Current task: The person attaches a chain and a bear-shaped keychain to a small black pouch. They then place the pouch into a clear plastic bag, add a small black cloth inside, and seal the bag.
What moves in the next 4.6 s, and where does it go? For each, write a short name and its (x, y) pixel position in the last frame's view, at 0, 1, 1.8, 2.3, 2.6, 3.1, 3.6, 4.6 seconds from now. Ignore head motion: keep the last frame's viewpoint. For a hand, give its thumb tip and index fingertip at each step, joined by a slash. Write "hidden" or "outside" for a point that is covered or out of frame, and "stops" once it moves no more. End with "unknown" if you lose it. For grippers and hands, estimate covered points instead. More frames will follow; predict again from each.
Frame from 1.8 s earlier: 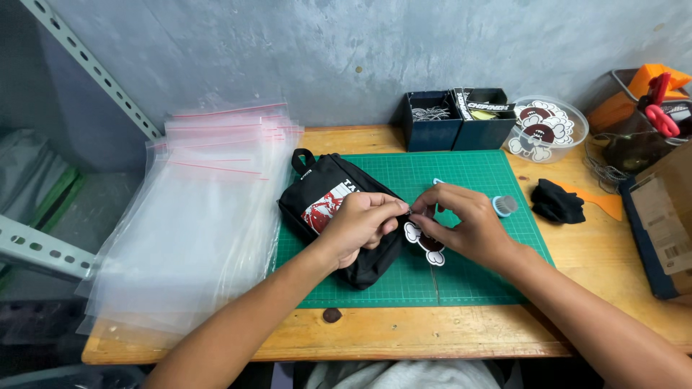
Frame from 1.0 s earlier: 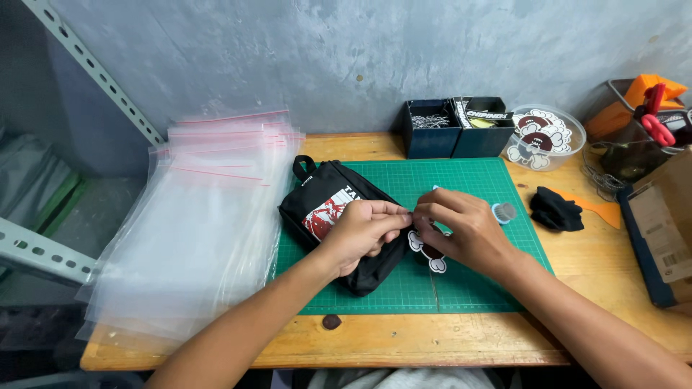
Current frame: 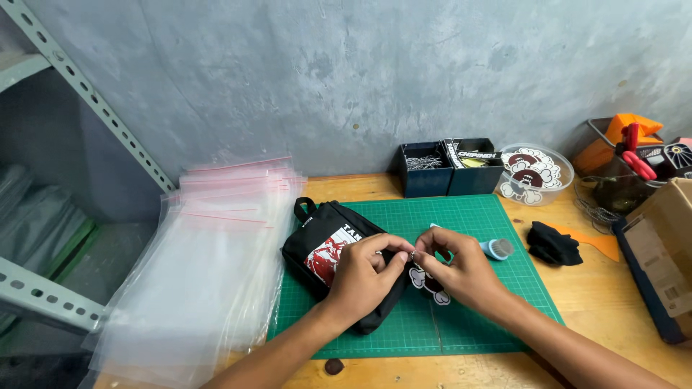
black pouch with red and white print: (338, 263) (338, 263) (338, 263) (338, 263) (353, 270) (354, 275) (374, 284) (388, 283)
skull-and-crossbones keychain tag: (432, 282) (430, 284) (430, 285) (431, 287) (440, 278) (439, 269) (412, 257) (454, 289)
left hand: (401, 256)/(412, 248) (406, 257)/(407, 252) (398, 246)/(396, 248) (395, 242)/(394, 245) (383, 241)/(383, 241) (346, 238)/(326, 212) (335, 240)/(336, 236) (349, 226)/(347, 239)
right hand: (417, 258)/(416, 257) (411, 257)/(416, 263) (405, 260)/(413, 267) (404, 263)/(421, 273) (412, 263)/(409, 245) (441, 247)/(431, 230) (421, 249)/(425, 249) (432, 238)/(417, 232)

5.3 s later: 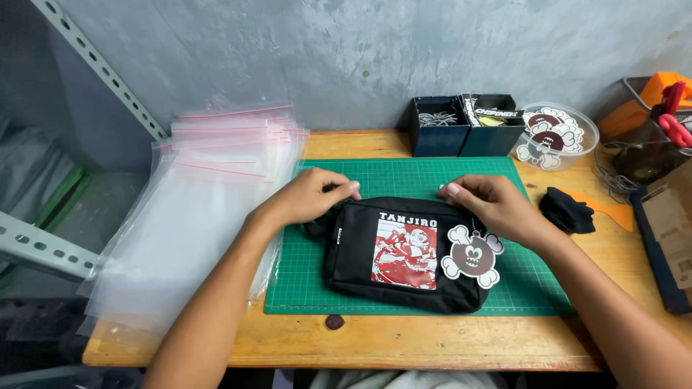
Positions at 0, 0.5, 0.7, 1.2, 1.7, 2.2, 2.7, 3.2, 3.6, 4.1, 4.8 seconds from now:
skull-and-crossbones keychain tag: (472, 256) (474, 259) (475, 262) (474, 261) (474, 261) (473, 260) (474, 258) (472, 257) (448, 247) (426, 240) (426, 240)
clear plastic zip bag: hidden hidden hidden hidden hidden hidden hidden hidden hidden (186, 251) (191, 235)
left hand: (356, 187)/(358, 198) (365, 209)/(366, 193) (368, 209)/(368, 193) (366, 199)/(370, 195) (369, 198)/(370, 197) (367, 199)/(366, 198) (365, 200)/(367, 197) (361, 189)/(360, 189) (346, 192)/(323, 208) (253, 250)/(223, 248) (227, 236)/(244, 227)
right hand: (449, 187)/(439, 198) (450, 198)/(451, 221) (448, 200)/(466, 227) (443, 201)/(436, 207) (442, 210)/(438, 214) (472, 198)/(459, 202) (477, 203)/(465, 206) (475, 220)/(485, 224) (462, 225)/(484, 218) (332, 211)/(336, 207) (275, 183)/(276, 180)

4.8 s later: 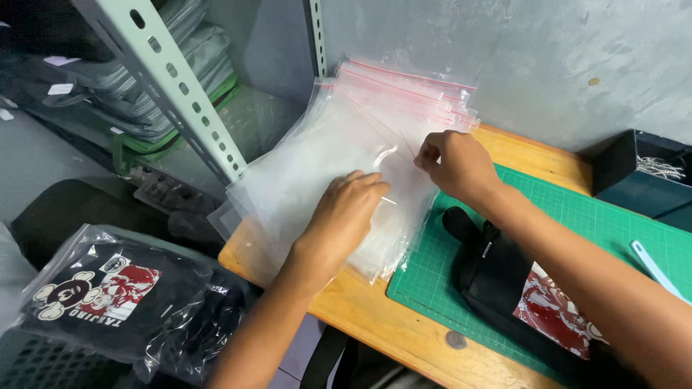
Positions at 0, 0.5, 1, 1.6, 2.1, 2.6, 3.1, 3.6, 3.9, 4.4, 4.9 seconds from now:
black pouch with red and white print: (546, 310) (546, 310) (546, 310) (544, 299) (561, 291) (575, 284) (571, 308) (569, 291) (581, 285) (580, 275) (568, 272)
skull-and-crossbones keychain tag: (609, 310) (609, 310) (609, 310) (609, 310) (638, 321) (675, 347) (670, 380) (660, 356) (668, 348) (658, 338) (629, 336)
clear plastic zip bag: (330, 184) (401, 169) (457, 210) (510, 174) (495, 148) (531, 168) (548, 173) (550, 175) (562, 183) (559, 179) (561, 187)
left hand: (367, 200)/(385, 198) (452, 197)/(454, 186) (580, 248)/(569, 234) (516, 176)/(530, 188) (491, 165)/(498, 126) (536, 195)/(553, 183) (549, 219)/(560, 202) (527, 208)/(554, 212) (513, 228)/(551, 219) (532, 225)/(563, 228) (609, 379)/(623, 268)
right hand: (424, 164)/(425, 160) (501, 185)/(498, 193) (571, 228)/(572, 240) (569, 251)/(574, 225) (600, 269)/(588, 271) (622, 255)/(599, 264) (595, 253)/(562, 229) (598, 242)/(583, 226) (605, 237)/(587, 218) (603, 237)/(601, 232) (589, 228)/(604, 195)

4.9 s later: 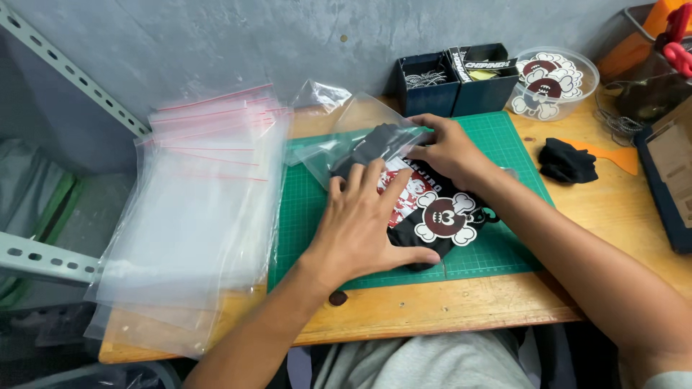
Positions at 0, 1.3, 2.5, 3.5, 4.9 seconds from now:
black pouch with red and white print: (400, 192) (371, 169) (350, 157) (339, 163) (337, 156)
skull-and-crossbones keychain tag: (446, 217) (411, 184) (381, 158) (375, 160) (376, 144)
clear plastic zip bag: (353, 133) (341, 134) (358, 154) (355, 166) (359, 149)
left hand: (434, 259)/(405, 172) (405, 231)/(360, 166) (395, 217)/(416, 201) (420, 228)/(425, 187) (443, 203)/(440, 162)
right hand: (404, 150)/(404, 119) (429, 173)/(405, 125) (417, 166)/(433, 156) (452, 164)/(425, 130) (512, 57)/(509, 73)

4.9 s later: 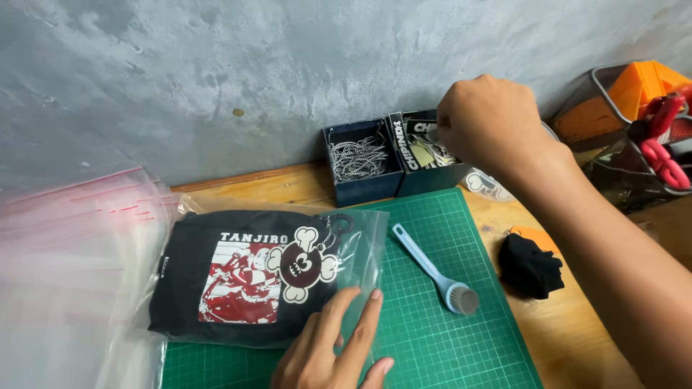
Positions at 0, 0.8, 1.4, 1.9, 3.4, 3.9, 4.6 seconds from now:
clear plastic zip bag: (268, 277) (259, 313) (265, 291) (255, 301) (254, 301) (255, 300) (257, 309)
small square black and white sticker: hidden (373, 312) (323, 313) (288, 346) (247, 364) stops
left hand: (387, 350)/(380, 298) (342, 317)/(357, 298) (308, 357)/(307, 308) (301, 355)/(293, 310) (343, 370)/(339, 379) (337, 387)/outside outside
right hand: (466, 123)/(462, 143) (387, 291)/(381, 277) (339, 294)/(335, 270) (318, 306)/(314, 277) (369, 316)/(376, 326) (362, 327)/(370, 337) (356, 316)/(374, 329)

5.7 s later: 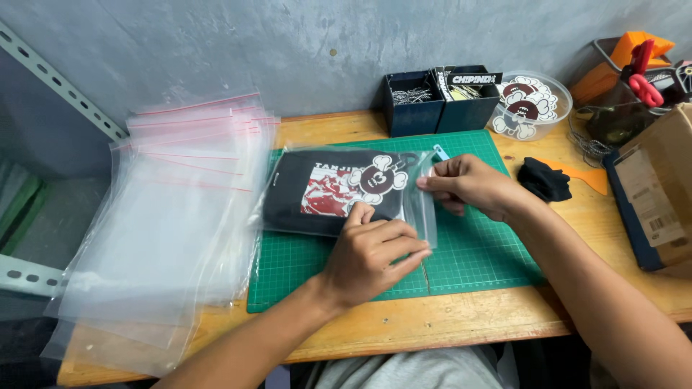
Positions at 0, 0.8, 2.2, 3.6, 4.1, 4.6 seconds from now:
black pouch with red and white print: (333, 192) (343, 206) stops
clear plastic zip bag: (346, 194) (352, 194) (352, 196) (358, 203) stops
left hand: (426, 240)/(418, 251) (347, 198)/(335, 165) (353, 200)/(345, 166) (359, 209)/(342, 173) stops
right hand: (420, 184)/(437, 194) (353, 197)/(349, 168) (368, 180)/(363, 150) (424, 151)/(425, 164) (421, 166)/(428, 178) (425, 171)/(432, 184)

